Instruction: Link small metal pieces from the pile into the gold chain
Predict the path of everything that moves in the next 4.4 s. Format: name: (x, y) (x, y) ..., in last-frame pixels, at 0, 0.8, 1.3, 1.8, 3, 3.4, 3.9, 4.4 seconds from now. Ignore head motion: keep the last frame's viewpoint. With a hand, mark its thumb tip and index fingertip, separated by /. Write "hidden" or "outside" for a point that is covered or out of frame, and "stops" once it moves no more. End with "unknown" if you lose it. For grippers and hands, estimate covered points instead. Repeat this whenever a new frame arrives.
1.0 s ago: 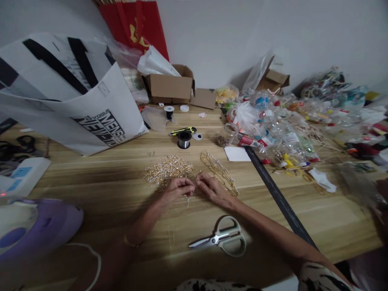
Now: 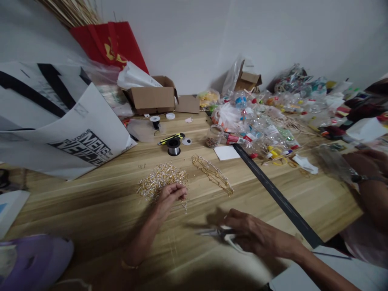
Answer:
white-handled scissors: (216, 226) (211, 208) (205, 205) (205, 205) (207, 206) (210, 205) (216, 210) (214, 211)

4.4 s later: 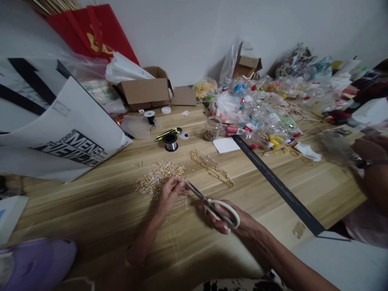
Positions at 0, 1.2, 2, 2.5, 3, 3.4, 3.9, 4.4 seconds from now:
white-handled scissors: (213, 207) (205, 203) (210, 222) (202, 230) (205, 236) stops
left hand: (187, 182)/(183, 184) (188, 184)/(185, 186) (177, 179)/(174, 179) (182, 182)/(180, 184) (185, 185)/(185, 187) (185, 184)/(185, 185) (186, 186)/(187, 188) (190, 191)/(189, 195)
right hand: (216, 206)/(204, 210) (205, 202)/(202, 206) (217, 232)/(203, 212) (213, 234)/(204, 230) (188, 194)/(189, 190) (190, 191)/(193, 192) (192, 192)/(194, 195) (203, 191)/(206, 196)

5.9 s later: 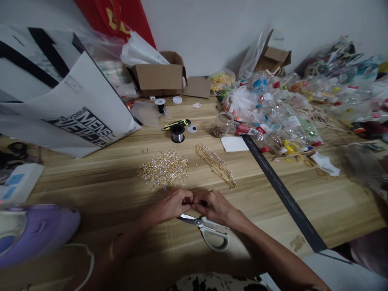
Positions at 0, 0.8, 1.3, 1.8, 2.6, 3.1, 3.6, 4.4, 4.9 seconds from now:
short gold beaded strand: (192, 203) (182, 197) (180, 195) (181, 198) (182, 197) (186, 197) stops
left hand: (189, 206)/(187, 210) (179, 196)/(180, 200) (181, 194)/(181, 198) (182, 198)/(181, 198) (184, 196)/(181, 197) (185, 198)/(185, 200) (184, 196)/(185, 198) (186, 197)/(188, 198) (185, 198)/(187, 195)
right hand: (194, 206)/(194, 210) (189, 213)/(185, 202) (181, 200)/(181, 200) (182, 202)/(184, 204) (185, 202)/(186, 198) (187, 197)/(188, 199) (187, 194)/(188, 198) (188, 197)/(189, 197) (188, 197)/(190, 198)

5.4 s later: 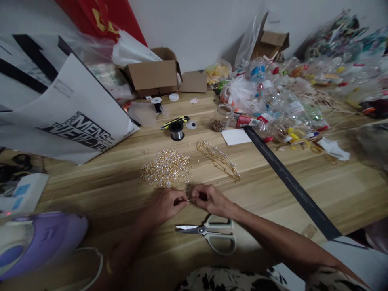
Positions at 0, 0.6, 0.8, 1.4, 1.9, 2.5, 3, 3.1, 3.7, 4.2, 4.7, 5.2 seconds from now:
left hand: (185, 203)/(186, 206) (185, 206)/(182, 208) (185, 206)/(181, 208) (177, 211)/(178, 212) (175, 210)/(176, 213) (176, 209)/(176, 212) (179, 207)/(176, 211) (179, 207)/(176, 210) (178, 206)/(177, 207) (175, 207)/(176, 209) (184, 203)/(188, 203) (185, 201)/(188, 201)
right hand: (194, 201)/(194, 203) (193, 205)/(191, 203) (193, 204)/(192, 203) (194, 214)/(184, 205) (201, 217)/(185, 205) (208, 221)/(189, 206) (208, 221)/(193, 208) (208, 220)/(193, 206) (207, 218)/(191, 206) (208, 219)/(192, 205) (210, 206)/(196, 189) (199, 197)/(190, 181)

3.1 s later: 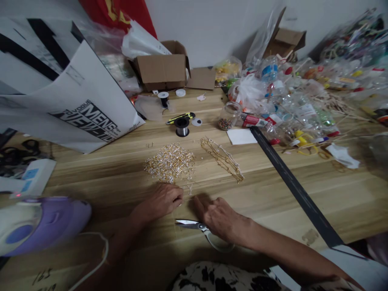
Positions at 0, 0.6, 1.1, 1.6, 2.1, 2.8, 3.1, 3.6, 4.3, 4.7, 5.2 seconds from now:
left hand: (181, 201)/(178, 204) (179, 201)/(179, 202) (177, 201)/(178, 203) (186, 198)/(190, 198) (187, 196)/(190, 197) (179, 182)/(180, 187) (182, 183)/(183, 186) (190, 186)/(191, 187) (188, 183)/(189, 185) (189, 184)/(188, 184) (184, 185)/(188, 187)
right hand: (208, 216)/(195, 202) (207, 215)/(192, 201) (208, 215)/(193, 200) (211, 203)/(198, 185) (201, 194)/(192, 177) (194, 187)/(190, 183) (192, 186)/(191, 185) (196, 183)/(194, 184) (195, 183)/(193, 183) (195, 184)/(193, 185) (199, 184)/(196, 184)

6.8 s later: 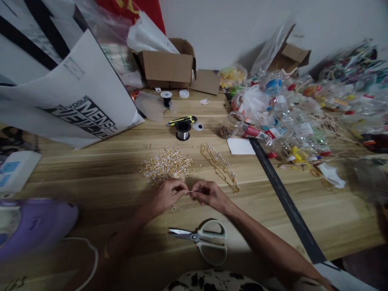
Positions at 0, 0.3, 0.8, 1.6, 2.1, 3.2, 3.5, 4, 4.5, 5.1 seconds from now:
short gold beaded strand: (190, 192) (190, 193) (196, 195) (196, 197) (187, 192) (180, 186) stops
left hand: (186, 191)/(186, 194) (186, 193)/(187, 194) (191, 199)/(194, 203) (192, 201)/(190, 204) (178, 188)/(179, 192) (174, 184)/(176, 187) stops
right hand: (190, 195)/(193, 197) (193, 193)/(193, 196) (201, 198)/(203, 202) (201, 200)/(203, 202) (201, 201)/(203, 201) (204, 172)/(202, 173) (204, 174)/(199, 174) (198, 159)/(196, 159) (194, 157)/(193, 158) (193, 159)/(191, 158)

